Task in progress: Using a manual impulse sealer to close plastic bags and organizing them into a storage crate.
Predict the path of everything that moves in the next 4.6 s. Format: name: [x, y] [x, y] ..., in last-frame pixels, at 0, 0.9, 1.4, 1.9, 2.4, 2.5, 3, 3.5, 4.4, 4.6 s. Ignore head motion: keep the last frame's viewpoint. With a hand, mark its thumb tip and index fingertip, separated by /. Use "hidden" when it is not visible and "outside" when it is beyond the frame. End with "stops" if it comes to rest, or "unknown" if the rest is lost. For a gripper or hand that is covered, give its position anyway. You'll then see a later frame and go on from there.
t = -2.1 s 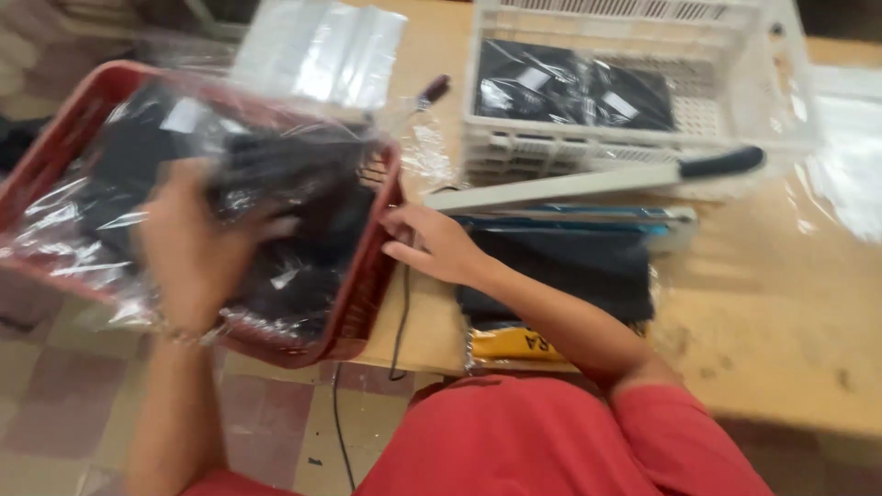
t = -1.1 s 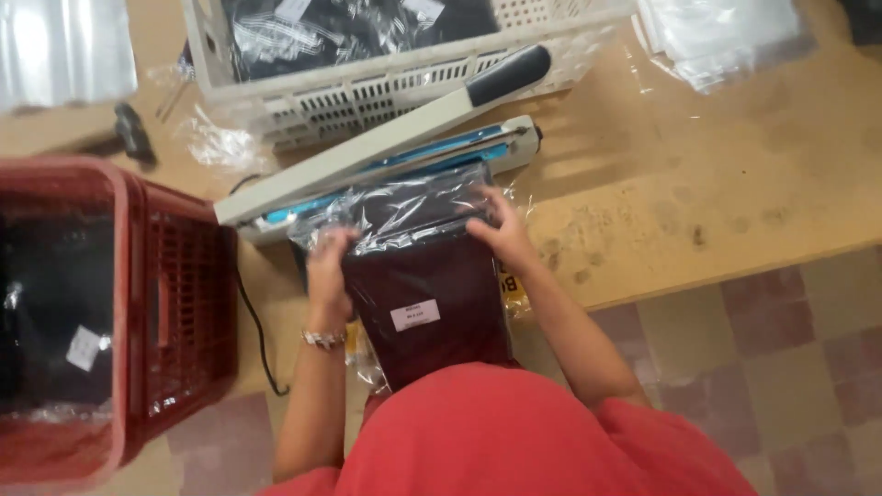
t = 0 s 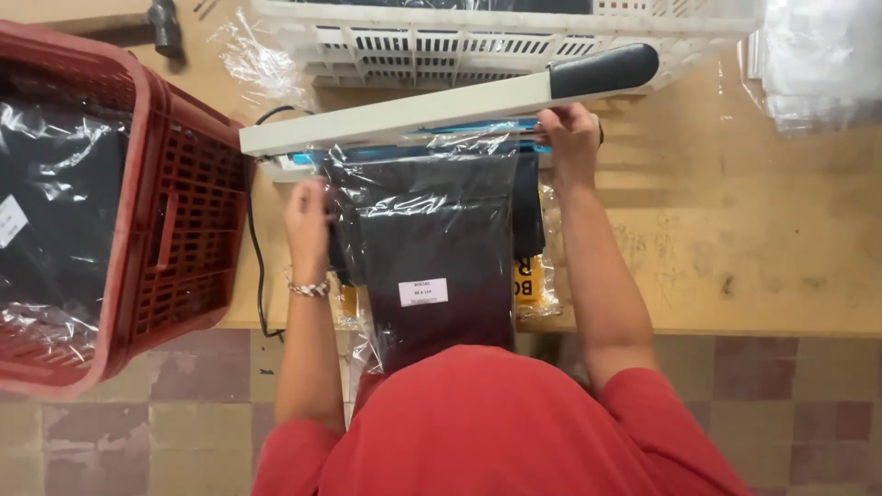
clear pack of black bags with straight label: [436, 282] [421, 271] [428, 276] [432, 273] [437, 255] [435, 253] [433, 247] [436, 245] [427, 244] [426, 244]
impulse sealer with black-handled lever: [438, 121] [438, 121] [438, 121] [438, 121] [438, 121] [438, 121] [438, 121] [438, 121] [417, 133] [412, 138]
left hand: [311, 182]/[324, 181] [334, 100]/[349, 108] [209, 22]/[143, 37] [328, 190]/[326, 189] [328, 177]/[316, 178] [326, 170]/[318, 169] [327, 164]/[318, 141] [316, 166]/[301, 165] [306, 168]/[297, 170] [305, 166]/[298, 170]
right hand: [540, 113]/[546, 105] [466, 193]/[467, 188] [501, 161]/[513, 149] [511, 155]/[512, 153] [515, 136]/[518, 133] [515, 132]/[521, 131] [505, 125]/[499, 121] [511, 122]/[510, 120] [422, 96]/[460, 113] [425, 107]/[452, 108]

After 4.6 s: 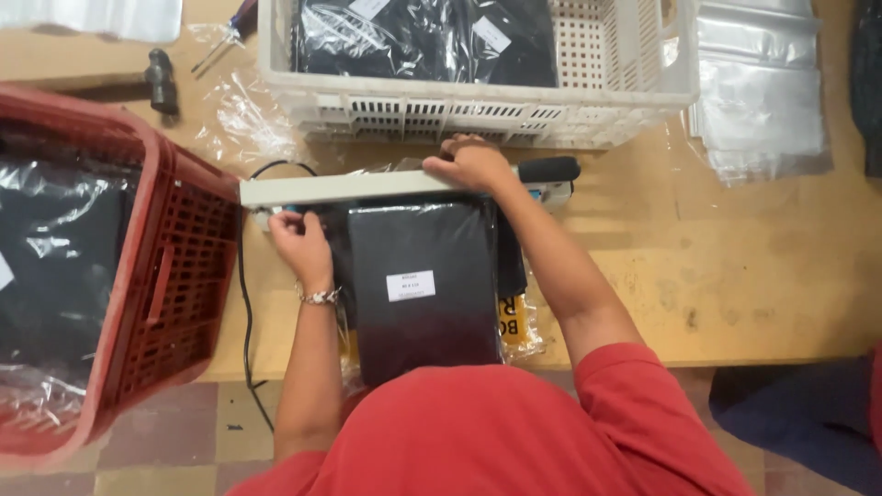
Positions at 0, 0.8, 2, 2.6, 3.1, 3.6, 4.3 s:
clear pack of black bags with straight label: [423, 287] [404, 284] [416, 288] [427, 290] [425, 288] [435, 287] [454, 338]
left hand: [307, 214]/[300, 219] [386, 249]/[353, 247] [391, 239]/[377, 230] [398, 238]/[377, 235] [402, 236]/[376, 235] [413, 242]/[387, 235] [427, 325]/[409, 301]

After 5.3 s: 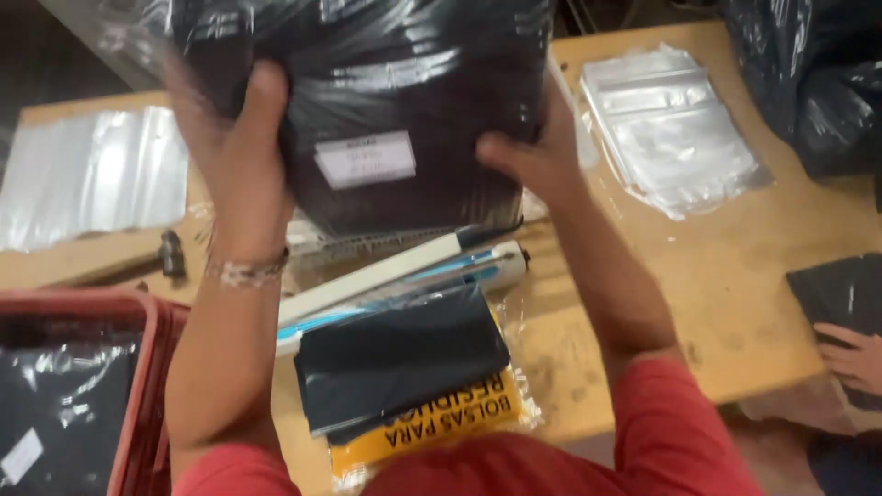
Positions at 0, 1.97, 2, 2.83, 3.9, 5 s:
clear pack of black bags with straight label: [400, 110] [426, 147] stops
clear pack of black bags with slanted label: [62, 420] [62, 420] [62, 420] [82, 439] [68, 421] [401, 423]
left hand: [273, 71]/[218, 28] [20, 425]/[13, 434] [28, 421]/[12, 433] [23, 443]/[1, 439] unknown
right hand: [479, 148]/[506, 76] [418, 277]/[408, 266] [400, 306]/[388, 295] [54, 407]/[109, 350] [151, 487]/[122, 407] [430, 282]/[434, 275]

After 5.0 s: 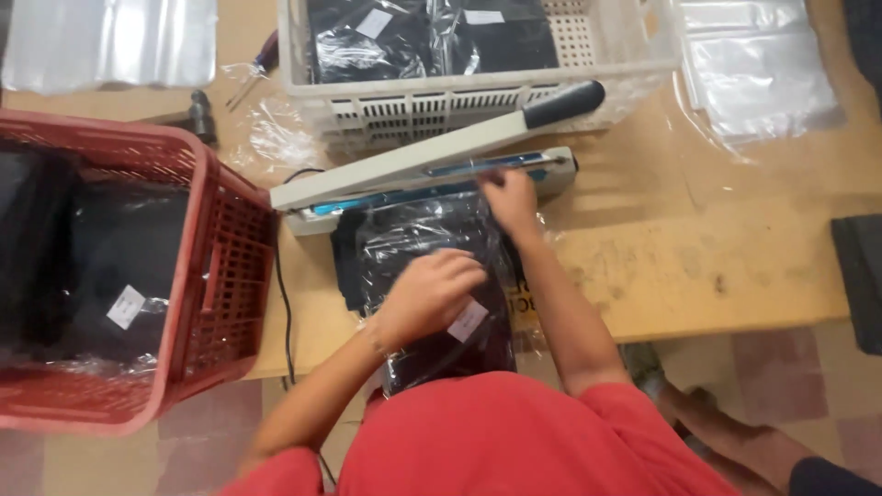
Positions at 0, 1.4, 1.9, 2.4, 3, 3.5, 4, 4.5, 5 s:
clear pack of black bags with slanted label: [438, 310] [444, 310] [456, 309] [450, 312] [448, 311] [448, 313] [450, 301] [444, 289] [442, 285]
left hand: [469, 296]/[484, 276] [363, 214]/[363, 214] [409, 204]/[396, 206] [323, 222]/[332, 222] [359, 222]/[358, 218] [350, 245]/[349, 239] [342, 231]/[332, 232] [351, 231]/[358, 223] [347, 225]/[339, 206]
right hand: [477, 180]/[481, 174] [531, 160]/[532, 163] [508, 169]/[508, 171] [506, 193]/[506, 186] [513, 178]/[518, 180] [517, 193]/[518, 193] [521, 185]/[519, 184] [522, 175]/[521, 176] [511, 167]/[505, 166]

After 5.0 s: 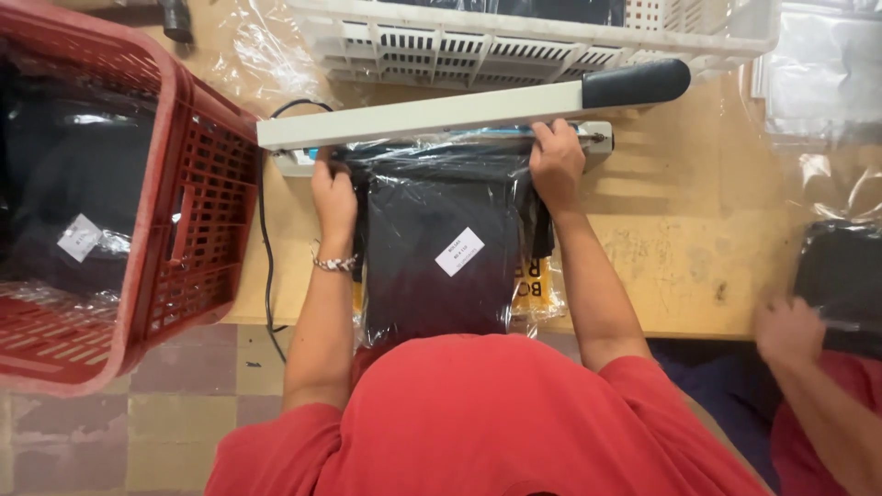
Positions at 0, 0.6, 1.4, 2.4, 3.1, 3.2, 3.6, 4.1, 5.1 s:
impulse sealer with black-handled lever: [459, 116] [459, 116] [459, 116] [459, 116] [441, 137] stops
left hand: [343, 170]/[336, 146] [333, 211]/[334, 208] [352, 244]/[353, 242] [477, 233]/[474, 185] [486, 225]/[480, 173] [486, 226]/[480, 173] [387, 220]/[345, 200] [405, 209]/[370, 210] [407, 192]/[388, 184]
right hand: [540, 132]/[532, 130] [547, 151]/[566, 144] [540, 163]/[549, 164] [530, 140]/[533, 139] [462, 105]/[482, 110] [459, 109]/[481, 111] [456, 123]/[482, 110] stops

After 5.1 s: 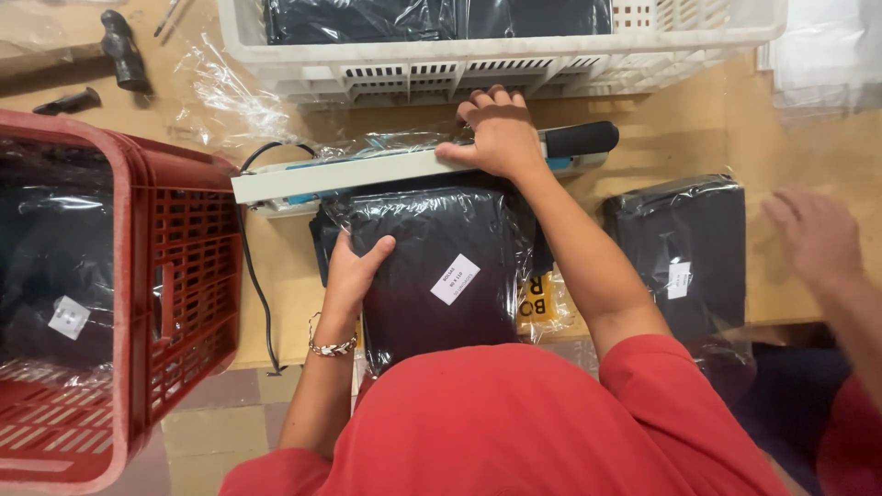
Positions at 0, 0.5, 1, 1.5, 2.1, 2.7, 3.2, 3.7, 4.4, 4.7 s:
clear pack of black bags with slanted label: [436, 276] [436, 275] [437, 275] [438, 275] [440, 276] [442, 274] [449, 315] [334, 371] outside outside
impulse sealer with black-handled lever: [423, 168] [423, 167] [423, 167] [423, 165] [422, 164] [420, 160] [426, 157] [446, 168] stops
left hand: [390, 235]/[372, 222] [389, 234]/[369, 220] [394, 236]/[370, 219] [396, 235]/[378, 220] [402, 233]/[381, 218] [414, 230]/[388, 216] [408, 332]/[365, 301] [284, 458]/[83, 462] outside outside
right hand: [436, 151]/[466, 125] [435, 151]/[466, 128] [436, 150]/[466, 126] [436, 150]/[465, 128] [435, 149]/[462, 126] [431, 145]/[459, 126] [434, 138]/[463, 117] [548, 390]/[496, 260] outside outside

